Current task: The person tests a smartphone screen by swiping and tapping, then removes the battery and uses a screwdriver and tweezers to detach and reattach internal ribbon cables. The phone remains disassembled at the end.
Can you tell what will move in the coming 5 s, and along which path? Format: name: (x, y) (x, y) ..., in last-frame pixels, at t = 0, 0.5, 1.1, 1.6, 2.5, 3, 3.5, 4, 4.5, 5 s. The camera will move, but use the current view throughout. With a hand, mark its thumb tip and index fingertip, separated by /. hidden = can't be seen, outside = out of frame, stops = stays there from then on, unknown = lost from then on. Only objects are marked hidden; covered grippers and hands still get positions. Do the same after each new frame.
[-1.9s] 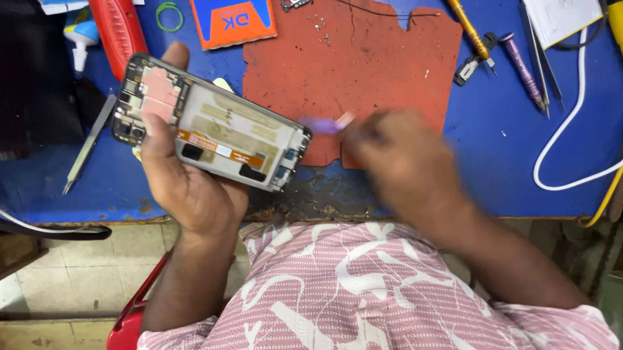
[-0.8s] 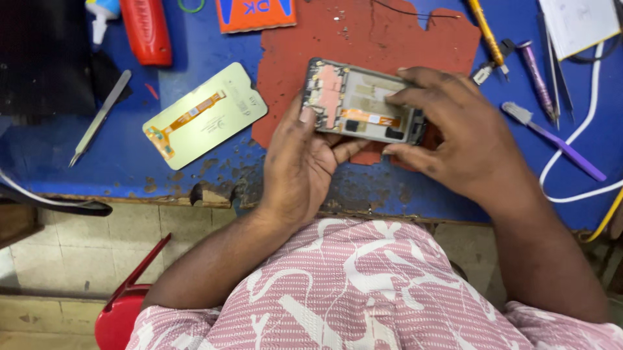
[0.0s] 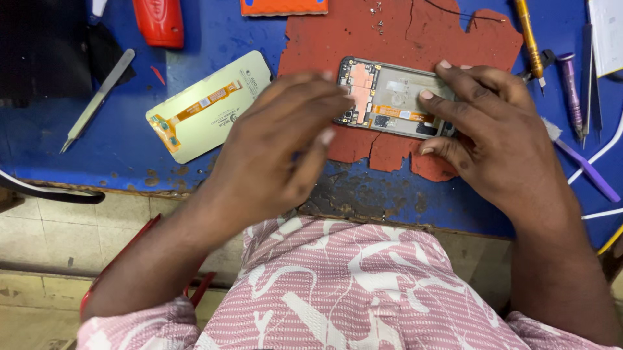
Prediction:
open smartphone chassis: (397, 98) (406, 100) (428, 101) (440, 105) (425, 109) stops
gold screwdriver: (529, 37) (529, 37) (529, 37) (529, 37) (591, 2) (568, 2) (468, 1) (569, 68) (552, 75) (531, 94)
left hand: (321, 130)/(342, 101) (335, 116)/(357, 95) (341, 132)/(379, 102) (344, 111)/(385, 97) outside outside outside (409, 82)/(413, 54) (420, 95)/(412, 71) (409, 96)/(405, 74)
right hand: (421, 156)/(423, 99) (433, 154)/(437, 98) (420, 132)/(407, 104) outside (599, 51)/(622, 4) (517, 24)/outside (434, 20)/outside (511, 70)/(557, 56) (496, 87)/(548, 64) (476, 94)/(557, 61)

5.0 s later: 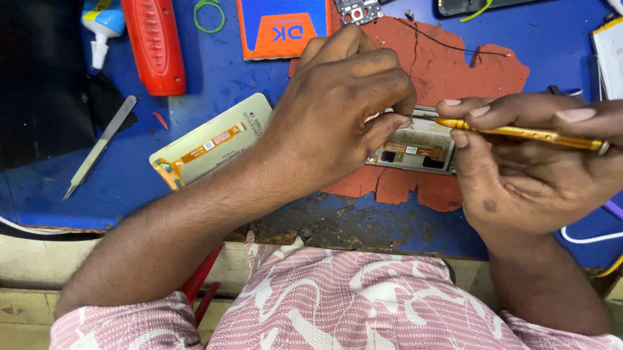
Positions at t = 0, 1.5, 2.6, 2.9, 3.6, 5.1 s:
open smartphone chassis: (409, 141) (409, 131) (407, 130) (408, 133) (411, 127) (416, 130)
gold screwdriver: (516, 133) (419, 169) (384, 170) (373, 185) (390, 172) (447, 160)
left hand: (403, 127)/(400, 109) (363, 108)/(382, 51) (361, 120)/(384, 22) (367, 130)/(380, 23) (365, 122)/(384, 14) unknown
right hand: (466, 129)/(541, 108) (390, 164)/(421, 158) (366, 180)/(399, 181) (360, 190)/(374, 192) (379, 178)/(399, 180) (402, 160)/(431, 147)

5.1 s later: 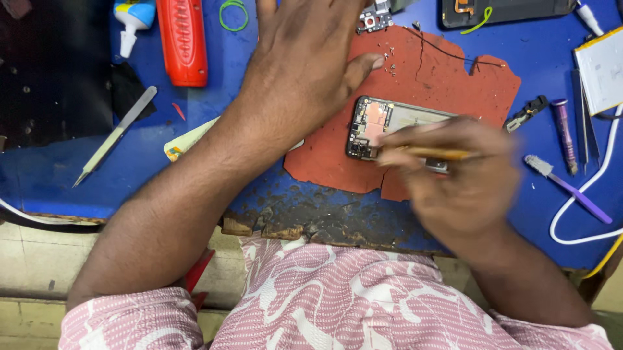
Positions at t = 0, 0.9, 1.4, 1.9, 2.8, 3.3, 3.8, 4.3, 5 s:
gold screwdriver: (433, 154) (425, 58) (496, 89) (506, 95) (511, 98) (507, 106) (493, 93) (452, 106) (423, 101)
right hand: (394, 153)/(420, 139) (418, 64)/(453, 52) (469, 93)/(526, 85) (480, 96)/(542, 93) (486, 98)/(545, 94) (483, 103)/(537, 103) (475, 98)/(533, 79) (436, 107)/(469, 94) (410, 98)/(445, 81)

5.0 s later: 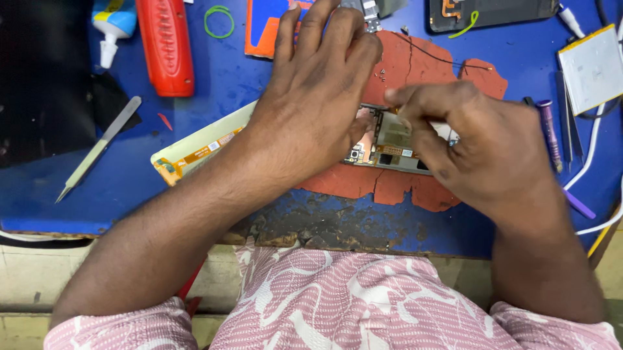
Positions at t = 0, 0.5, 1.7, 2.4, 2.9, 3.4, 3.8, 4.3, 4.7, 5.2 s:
open smartphone chassis: (399, 141) (401, 140) (398, 140) (403, 141) (399, 148) (387, 147) (391, 138) stops
gold screwdriver: (414, 113) (424, 113) (422, 109) outside (522, 167) (582, 168) (512, 161) (482, 149) (490, 169) (490, 169)
left hand: (359, 123)/(370, 46) (363, 121)/(368, 41) (368, 126)/(376, 53) (371, 128)/(385, 63) (384, 183)/(416, 118) (375, 183)/(407, 118) (312, 24)/(316, 21) outside/(305, 12) (371, 28)/(393, 18) (399, 66)/(408, 46)
right hand: (401, 110)/(434, 93) (396, 112)/(426, 94) (399, 116)/(424, 89) outside/(606, 111) (511, 155)/(514, 155) (555, 158)/(556, 148) (504, 160)/(517, 154) (483, 154)/(500, 140) (521, 50)/(525, 37) unknown

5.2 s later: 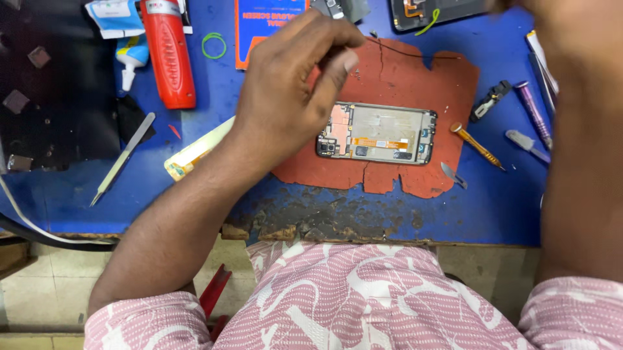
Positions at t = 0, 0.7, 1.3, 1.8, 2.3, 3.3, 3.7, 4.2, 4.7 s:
small circuit board with orange ribbon cable: hidden (406, 121) (404, 127) (378, 114) (388, 99) (388, 133) (385, 135) stops
long dark steel tweezers: (543, 76) (543, 76) (543, 76) (543, 76) (553, 110) (527, 233) (527, 233) (535, 238) (556, 229)
left hand: (353, 60)/(356, 42) (414, 146)/(409, 148) (412, 159)/(411, 127) (375, 125)/(371, 114) (387, 119)/(380, 108) (412, 151)/(395, 144) (412, 153)/(397, 146) (411, 157)/(395, 151) (408, 152)/(394, 146)

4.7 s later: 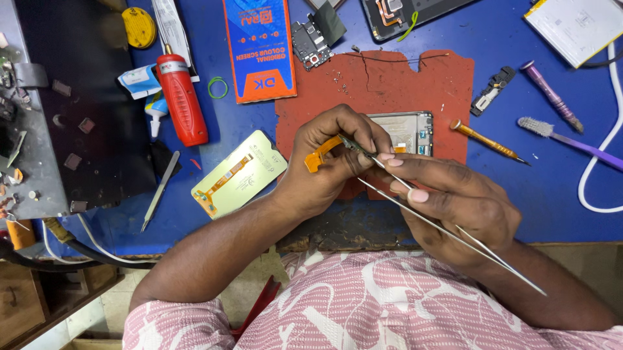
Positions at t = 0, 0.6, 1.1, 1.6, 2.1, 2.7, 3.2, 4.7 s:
small circuit board with orange ribbon cable: (348, 142) (345, 141) (357, 114) (358, 118) (360, 129) (360, 131) (367, 136) (338, 133)
long dark steel tweezers: (453, 228) (455, 223) (562, 92) (547, 90) stops
small scalpel blade: (462, 173) (462, 173) (462, 173) (453, 173) (400, 150) (391, 145) (392, 145) (472, 149)
left hand: (377, 158)/(362, 153) (375, 156)/(360, 151) (366, 133)/(360, 118) (367, 137)/(364, 122) (373, 146)/(372, 134) (373, 147)/(372, 136) (374, 143)/(369, 137) (356, 152)/(346, 146)
right hand: (383, 191)/(423, 184) (390, 192)/(424, 186) (587, 130)/(586, 114) (457, 183)/(470, 176) (423, 156)/(424, 144) (405, 158)/(410, 144) (409, 154)/(403, 141) (489, 151)/(486, 142)

